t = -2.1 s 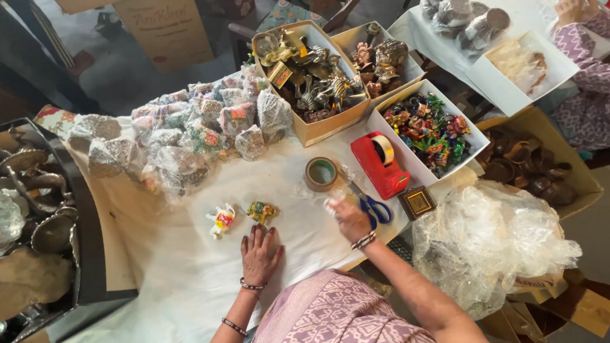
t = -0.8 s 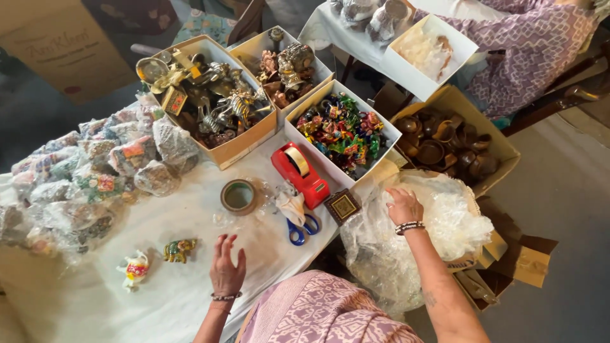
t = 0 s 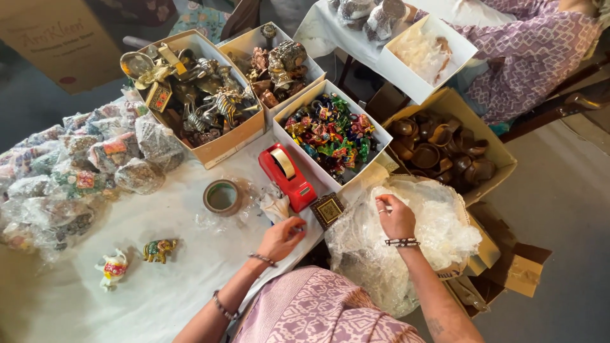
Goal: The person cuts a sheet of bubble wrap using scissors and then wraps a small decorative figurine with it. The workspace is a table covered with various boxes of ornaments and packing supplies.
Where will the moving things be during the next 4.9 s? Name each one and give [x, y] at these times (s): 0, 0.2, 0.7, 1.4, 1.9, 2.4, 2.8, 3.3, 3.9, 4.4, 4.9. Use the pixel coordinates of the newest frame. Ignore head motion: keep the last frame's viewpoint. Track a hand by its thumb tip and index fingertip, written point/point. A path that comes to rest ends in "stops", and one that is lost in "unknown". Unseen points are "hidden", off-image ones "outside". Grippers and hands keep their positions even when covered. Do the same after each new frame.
bubble wrap sheet: [355, 243] [355, 243] [356, 234] [351, 220] [350, 215] [346, 223] [342, 228] [346, 243] [363, 251] [308, 249] [216, 247]
bundle of clear plastic wrap scraps: [424, 221] [424, 220] [421, 220] [417, 208] [429, 202] [418, 214] [418, 220] [417, 223] [424, 225] [422, 220] [421, 225]
left hand: [303, 234]/[303, 224] [332, 237]/[334, 225] [335, 226]/[338, 218] [306, 205]/[311, 198] [293, 204]/[297, 198] [312, 231]/[310, 213] [308, 239]/[313, 228] [330, 220]/[334, 209] [343, 263]/[343, 242] [264, 202]/[267, 187] [247, 230]/[251, 210]
right hand: [378, 202]/[378, 200] [361, 214]/[370, 193] [390, 220]/[388, 199] [415, 209]/[422, 186] [455, 208]/[465, 187] [408, 213]/[404, 193] [395, 220]/[392, 199] [347, 234]/[341, 218] [387, 219]/[386, 210] [391, 221]/[386, 205] [375, 216]/[379, 196]

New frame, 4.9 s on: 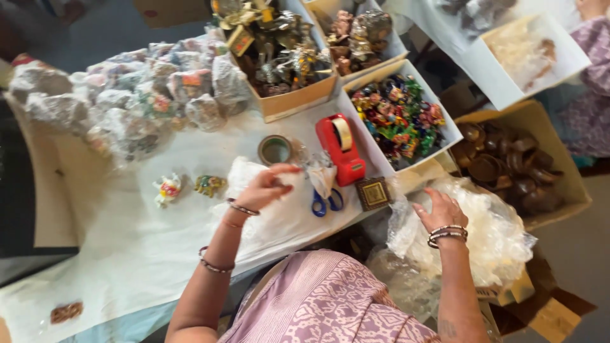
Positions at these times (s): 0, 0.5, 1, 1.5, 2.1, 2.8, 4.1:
bubble wrap sheet: [262, 195] [251, 236] [257, 236] [249, 236] [219, 207] [215, 210] [224, 207]
white painted elephant figurine: [168, 190] [168, 190] [155, 202] [128, 207] [112, 208] stops
green and gold elephant figurine: [210, 185] [210, 185] [205, 193] [167, 195] [128, 199] stops
bundle of clear plastic wrap scraps: [467, 233] [446, 235] stops
left hand: [290, 189]/[299, 170] [254, 222]/[263, 194] [220, 197]/[206, 180] [181, 198]/[166, 187] [178, 188]/[176, 184] [162, 200]/[157, 183] [248, 240]/[243, 208]
right hand: [417, 212]/[427, 193] [294, 203]/[291, 199] [295, 205]/[298, 200] [297, 198]/[297, 199] [270, 190]/[275, 179] [290, 188]/[291, 177] [261, 208]/[253, 190]

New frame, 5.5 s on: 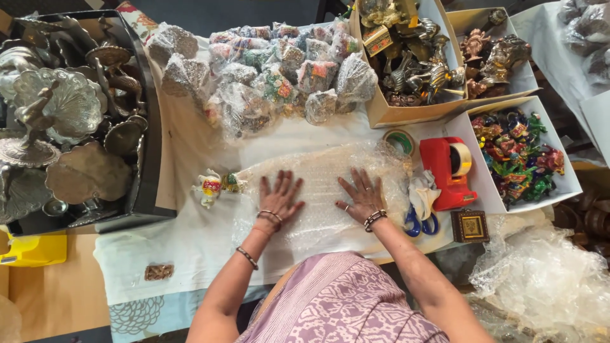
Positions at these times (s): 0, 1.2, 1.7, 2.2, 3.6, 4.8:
bubble wrap sheet: [319, 191] [322, 189] [318, 188] [314, 170] [319, 175] [321, 173]
blue-handled scissors: [418, 216] [413, 221] [426, 256] [406, 234] [362, 239] [356, 226]
left hand: [304, 202]/[301, 177] [322, 215]/[322, 191] [330, 226]/[331, 198] [332, 203]/[331, 178] [326, 221]/[323, 212] [337, 207]/[335, 206]
right hand: [336, 204]/[339, 177] [404, 232]/[425, 208] [429, 264]/[426, 252] [406, 258]/[403, 235] [365, 251]/[358, 246] [356, 232]/[349, 235]

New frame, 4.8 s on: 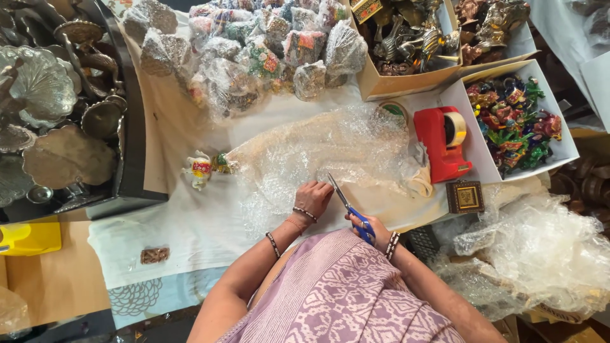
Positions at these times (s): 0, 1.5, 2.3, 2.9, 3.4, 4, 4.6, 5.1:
bubble wrap sheet: [315, 157] [316, 159] [314, 157] [310, 149] [305, 147] stops
blue-handled scissors: [351, 210] [347, 212] [350, 214] [352, 212] [340, 197] [355, 209] [338, 198] [335, 197]
left hand: [332, 191]/[330, 190] [330, 198]/[329, 197] [321, 186]/[323, 177] [315, 180]/[319, 170] [310, 172]/[315, 167] [318, 181]/[317, 172] [314, 181]/[314, 172] [312, 180]/[313, 176]
right hand: [352, 216]/[345, 219] [348, 221]/[344, 222] [351, 226]/[347, 225] [352, 222]/[348, 221] [339, 206]/[339, 208] [357, 217]/[352, 218] [336, 204]/[337, 209] [331, 203]/[333, 209]

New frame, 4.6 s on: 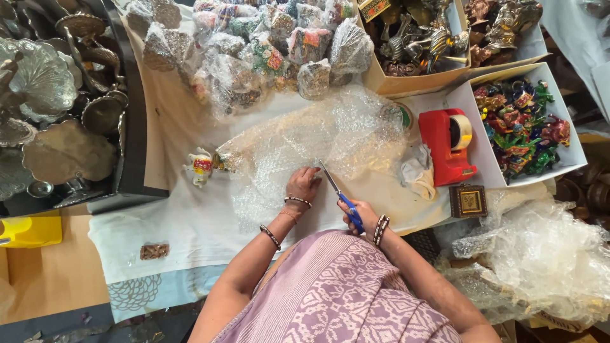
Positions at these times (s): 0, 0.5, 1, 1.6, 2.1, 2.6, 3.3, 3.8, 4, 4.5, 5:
blue-handled scissors: [342, 197] [339, 197] [336, 193] [340, 195] [340, 204] [336, 195] [331, 184] [330, 175] [330, 175] [331, 167] [343, 176]
left hand: [319, 179]/[318, 171] [316, 179]/[318, 174] [315, 177]/[317, 174] [317, 176]/[316, 169] [316, 176]/[315, 175] [317, 177]/[317, 176] [318, 179]/[318, 177] [317, 179]/[318, 178] [318, 179]/[318, 178] [318, 179]/[318, 178] [316, 160]/[306, 136]
right hand: [340, 203]/[341, 208] [335, 202]/[337, 208] [334, 198]/[331, 202] [340, 203]/[336, 205] [339, 209]/[334, 214] [333, 202]/[331, 207] [328, 189]/[329, 195] [328, 180]/[328, 186] [325, 181]/[329, 186] [327, 172]/[328, 177] [341, 183]/[341, 187]

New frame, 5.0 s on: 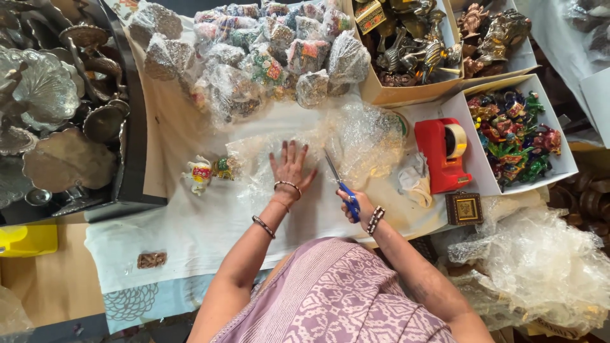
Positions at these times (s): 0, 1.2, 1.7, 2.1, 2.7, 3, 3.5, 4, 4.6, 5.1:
blue-handled scissors: [341, 185] [343, 194] [342, 192] [342, 194] [332, 185] [331, 182] [325, 174] [339, 184] [341, 192] [335, 183]
left hand: [315, 169]/[305, 145] [321, 148]/[311, 153] [320, 165]/[315, 159] [297, 123]/[297, 124] [315, 192]/[314, 171] [315, 192]/[314, 172] [315, 192]/[315, 171] [315, 194]/[315, 174] [322, 190]/[315, 164] [321, 190]/[315, 168]
right hand: [340, 191]/[339, 195] [340, 201]/[341, 204] [338, 199]/[340, 204] [338, 200]/[341, 206] [328, 192]/[332, 197] [325, 188]/[331, 193] [321, 181]/[325, 185] [335, 191]/[341, 195] [337, 198]/[337, 202] [332, 189]/[334, 194]

